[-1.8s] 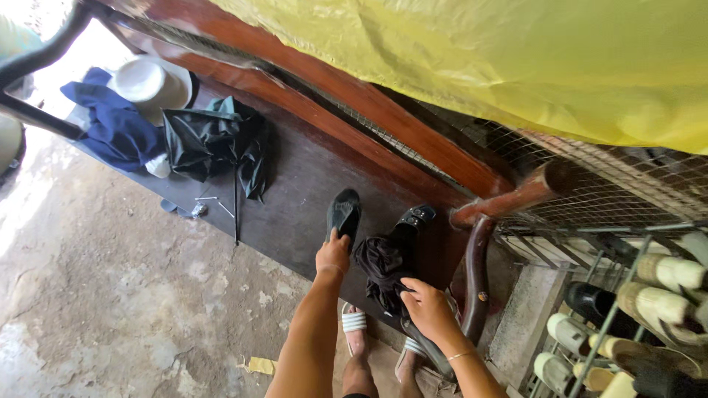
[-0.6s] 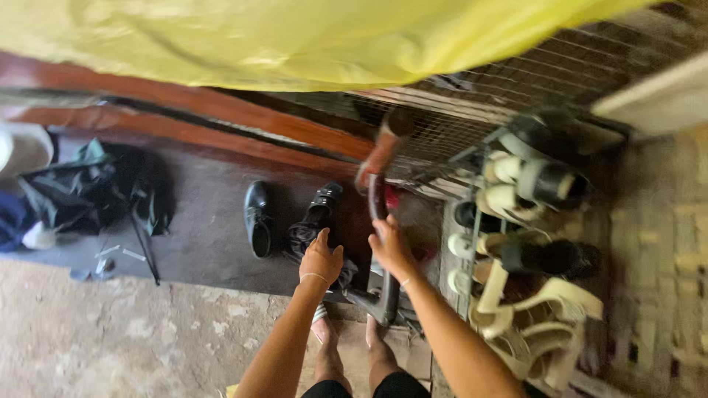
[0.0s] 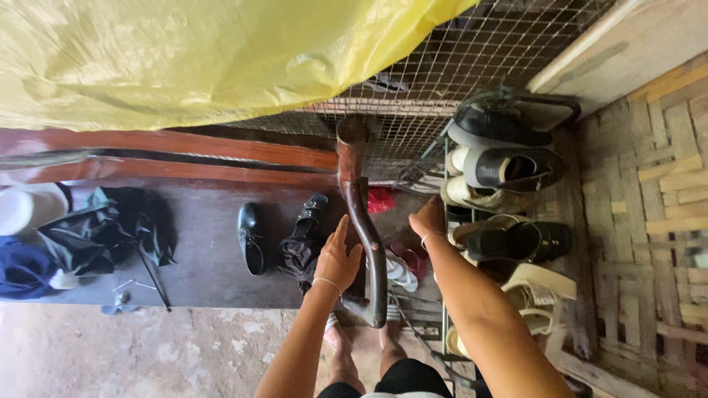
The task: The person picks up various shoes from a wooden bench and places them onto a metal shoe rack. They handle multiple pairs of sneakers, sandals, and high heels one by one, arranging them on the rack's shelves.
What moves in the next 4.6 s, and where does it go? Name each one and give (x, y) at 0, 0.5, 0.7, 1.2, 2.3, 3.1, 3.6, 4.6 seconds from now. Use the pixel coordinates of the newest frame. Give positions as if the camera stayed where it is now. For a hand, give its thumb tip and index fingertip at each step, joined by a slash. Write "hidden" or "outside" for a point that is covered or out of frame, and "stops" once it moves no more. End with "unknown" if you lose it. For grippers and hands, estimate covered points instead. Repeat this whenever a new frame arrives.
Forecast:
black lace-up shoe: (461, 213) (461, 213) (461, 216) (430, 214) (238, 268) (214, 254) (221, 241) (224, 248)
left hand: (358, 250)/(343, 218) (355, 258)/(337, 222) (354, 255)/(334, 221) (349, 252)/(330, 218) (263, 311)/(257, 300) (227, 287)/(226, 279) (242, 269)/(241, 266) (285, 265)/(277, 254)
right hand: (413, 214)/(436, 195) (419, 209)/(441, 198) (424, 219)/(428, 213) (408, 231)/(403, 218) (257, 315)/(256, 317) (294, 262)/(292, 254) (307, 252)/(307, 238) (299, 237)/(317, 234)

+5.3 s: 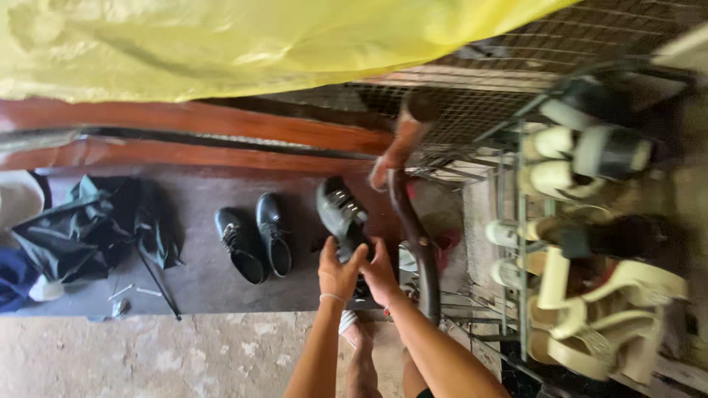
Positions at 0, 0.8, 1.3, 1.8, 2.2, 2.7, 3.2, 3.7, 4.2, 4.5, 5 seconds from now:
black double-buckle sandal: (343, 217) (413, 200) (640, 207) outside (707, 201) outside (662, 268) (655, 275) (611, 271) (606, 281) (588, 285)
black double-buckle sandal: (617, 238) (617, 238) (617, 238) (632, 237) (627, 228) (693, 267) (669, 326) (638, 329) (633, 350) (632, 362) (641, 386)
left hand: (362, 250)/(331, 238) (413, 245)/(390, 215) (619, 238)/(615, 194) (620, 268)/(603, 197) (596, 251)/(602, 207) (650, 296)/(657, 250) (623, 352)/(633, 301) (589, 343)/(595, 296) (569, 357)/(578, 311) (567, 358)/(559, 312) (587, 319)/(546, 280)
right hand: (352, 253)/(360, 238) (462, 262)/(462, 232) outside outside outside outside outside outside outside/(679, 287) (699, 305)/(670, 298) (664, 307)/(661, 290)

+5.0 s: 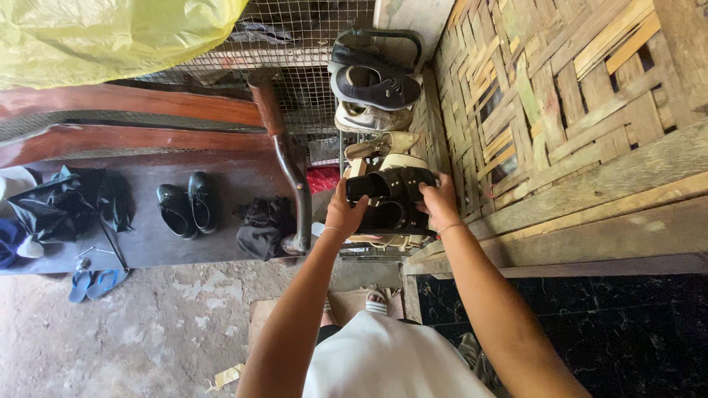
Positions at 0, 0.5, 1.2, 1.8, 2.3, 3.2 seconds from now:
black double-buckle sandal: (391, 185) (389, 191) (384, 187) (380, 195) (367, 212) (367, 212)
dark gray shoe with pale sole: (376, 86) (376, 86) (376, 86) (376, 86) (376, 86) (371, 101)
left hand: (365, 199)/(341, 178) (372, 208)/(342, 182) (366, 202)/(339, 184) (364, 208)/(344, 195) (332, 200)/(317, 180) (280, 180)/(280, 178)
right hand: (420, 185)/(427, 176) (411, 193)/(428, 176) (417, 191)/(425, 176) (411, 192)/(414, 181) (366, 165)/(367, 151) (342, 115)/(355, 120)

